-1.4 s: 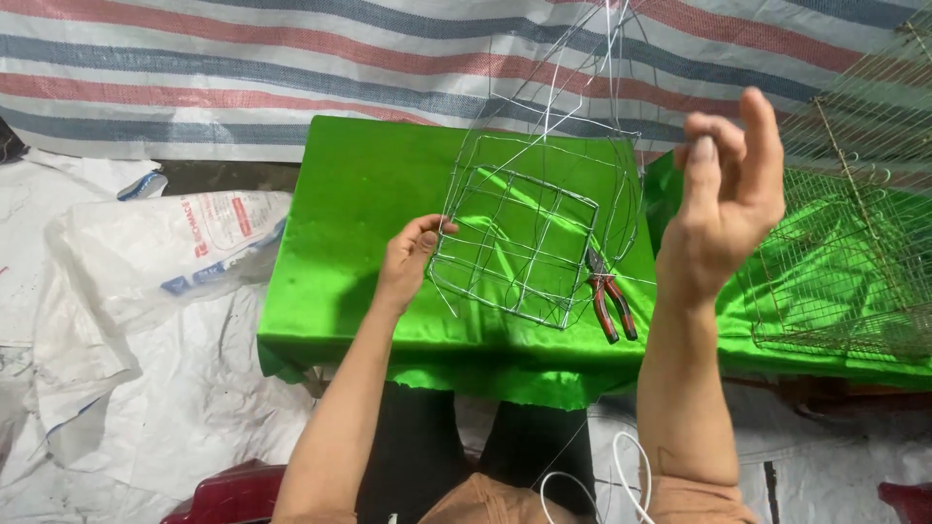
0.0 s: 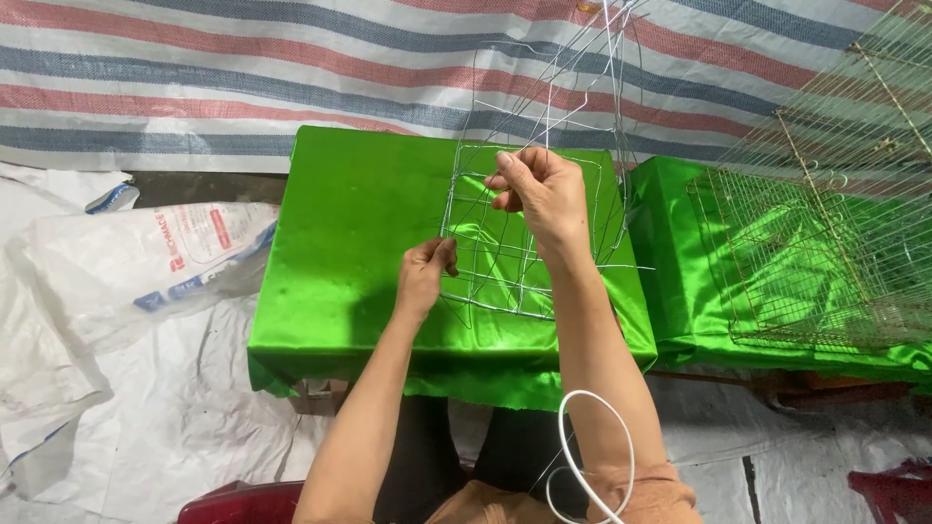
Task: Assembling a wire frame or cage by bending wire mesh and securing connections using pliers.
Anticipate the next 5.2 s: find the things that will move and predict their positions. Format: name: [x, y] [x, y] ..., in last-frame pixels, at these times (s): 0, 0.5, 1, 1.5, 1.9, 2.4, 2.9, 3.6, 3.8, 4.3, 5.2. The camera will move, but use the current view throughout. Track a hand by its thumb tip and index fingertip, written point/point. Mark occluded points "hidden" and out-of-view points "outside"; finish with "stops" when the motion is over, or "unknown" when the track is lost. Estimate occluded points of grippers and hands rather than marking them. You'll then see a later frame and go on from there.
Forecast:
left hand: [449, 239]/[456, 265] [460, 197]/[472, 187] [495, 175]/[500, 193] [441, 235]/[441, 221] [448, 228]/[454, 224] [451, 218]/[465, 219] [444, 221]/[458, 222] [577, 268]/[595, 236] [599, 271]/[599, 234] [589, 269]/[589, 255] [584, 267]/[586, 262]
right hand: [499, 154]/[501, 167] [502, 152]/[500, 172] [506, 151]/[509, 152] [532, 216]/[575, 177] [488, 263]/[470, 248] [491, 264]/[475, 254] [627, 263]/[621, 248] [610, 258]/[594, 260] [605, 259]/[590, 261] [614, 262]/[592, 263] [587, 285]/[621, 264]

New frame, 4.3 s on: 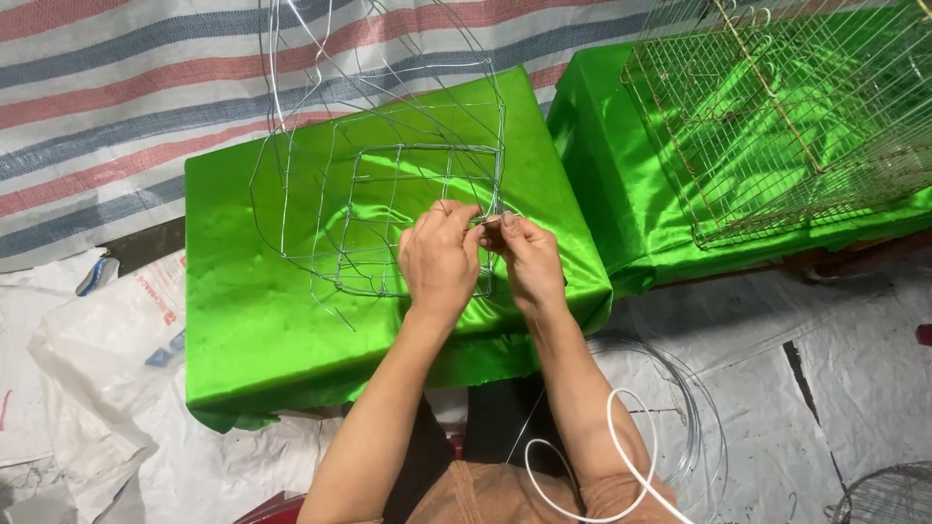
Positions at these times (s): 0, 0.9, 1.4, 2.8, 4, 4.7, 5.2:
left hand: [480, 229]/[476, 214] [476, 228]/[478, 222] [474, 226]/[476, 220] [472, 223]/[477, 219] [478, 219]/[469, 225] [371, 283]/[370, 248] [295, 302]/[279, 282]
right hand: [506, 213]/[487, 220] [485, 248]/[511, 215] [478, 241]/[492, 208] [474, 240]/[464, 214] [481, 235]/[475, 223] [488, 238]/[491, 215] [514, 254]/[554, 239]

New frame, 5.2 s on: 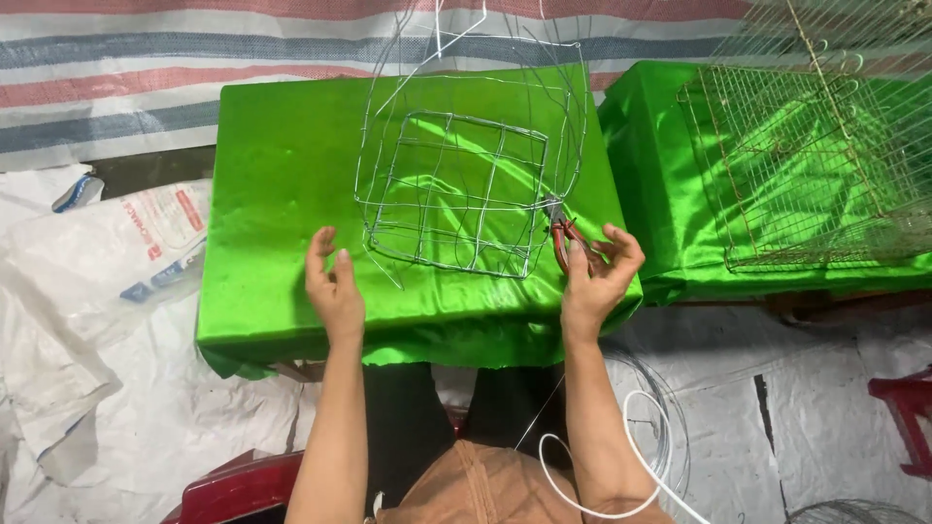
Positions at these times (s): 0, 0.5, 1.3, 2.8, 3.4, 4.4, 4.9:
left hand: [343, 251]/[328, 228] [376, 241]/[393, 239] [384, 255]/[397, 260] [389, 257]/[406, 261] [387, 232]/[402, 236] [381, 259]/[395, 262] [379, 256]/[392, 258]
right hand: [573, 242]/[618, 234] [524, 272]/[544, 254] [551, 267]/[562, 245] [442, 267]/[439, 267] [452, 229]/[449, 230] [548, 238]/[545, 229] [544, 237]/[538, 231]

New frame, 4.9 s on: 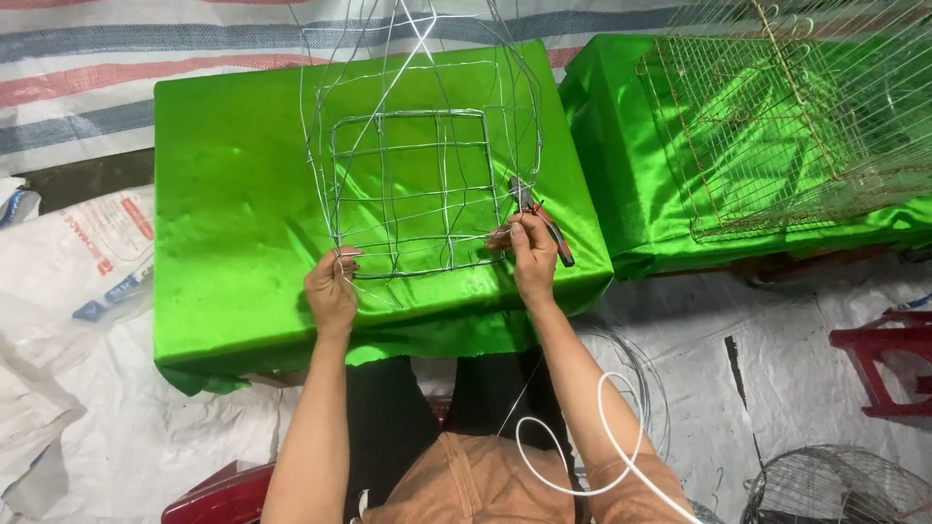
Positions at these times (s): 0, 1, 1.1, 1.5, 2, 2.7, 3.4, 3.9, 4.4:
unfinished silver wire cage frame: [418, 160] [418, 163] [417, 158] [410, 150] [400, 164] [360, 164] [341, 168] [340, 167] [333, 170]
left hand: [342, 257]/[357, 258] [349, 256]/[354, 247] [350, 247]/[352, 235] [339, 204]/[337, 190] [320, 239]/[321, 232] [252, 213]/[219, 187] [353, 287]/[361, 274] [356, 282]/[374, 272] [329, 271]/[313, 241]
right hand: [511, 224]/[504, 218] [516, 224]/[522, 197] [528, 204]/[528, 183] [532, 187]/[565, 154] [500, 256]/[505, 239] [425, 268]/[419, 264] [413, 269]/[409, 262] [389, 241]/[387, 230] [380, 237]/[376, 227]

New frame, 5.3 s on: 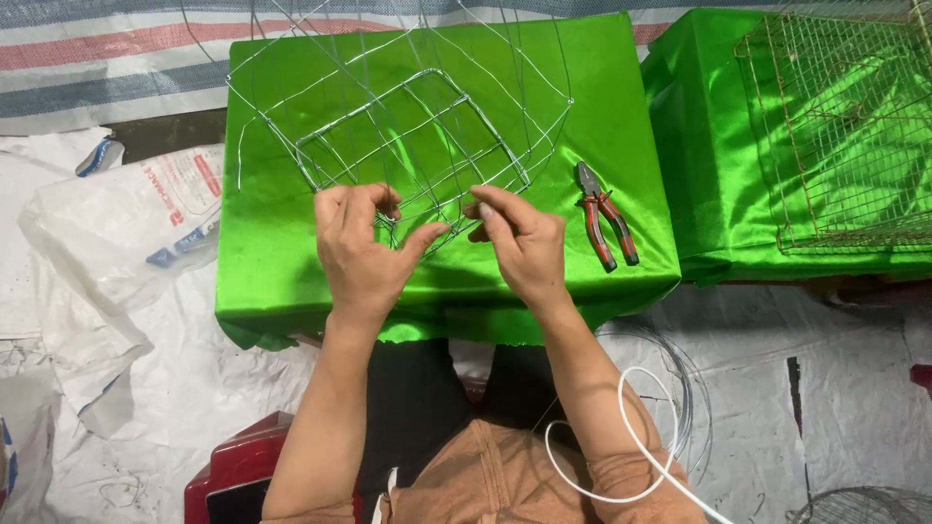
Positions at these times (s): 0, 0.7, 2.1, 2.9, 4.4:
unfinished silver wire cage frame: [400, 143] [406, 140] [385, 159] [379, 165] [385, 159]
left hand: [444, 230]/[397, 207] [355, 175]/[360, 176] [298, 233]/[282, 226] [268, 241]/[267, 224] [220, 169]/[217, 149]
right hand: [486, 210]/[471, 192] [476, 161]/[466, 156] [497, 222]/[487, 220] [481, 247]/[470, 244] [548, 196]/[550, 166]

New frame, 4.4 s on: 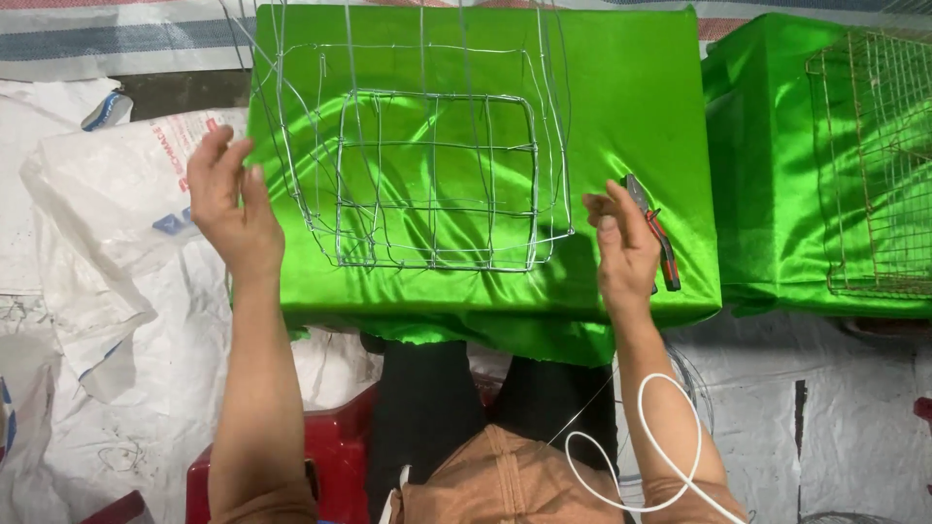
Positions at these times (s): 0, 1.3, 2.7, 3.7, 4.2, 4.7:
unfinished silver wire cage frame: [430, 160] [445, 159] [454, 159] [428, 148] [427, 156] [418, 157]
left hand: [251, 160]/[249, 137] [329, 37]/[346, 40] [337, 41]/[361, 48] [565, 301]/[571, 312] [492, 290]/[507, 291] [493, 302]/[498, 290]
right hand: [605, 218]/[609, 183] [550, 60]/[550, 46] [558, 55]/[548, 72] [557, 150]/[550, 129] [564, 150]/[555, 141] [557, 97]/[543, 94]

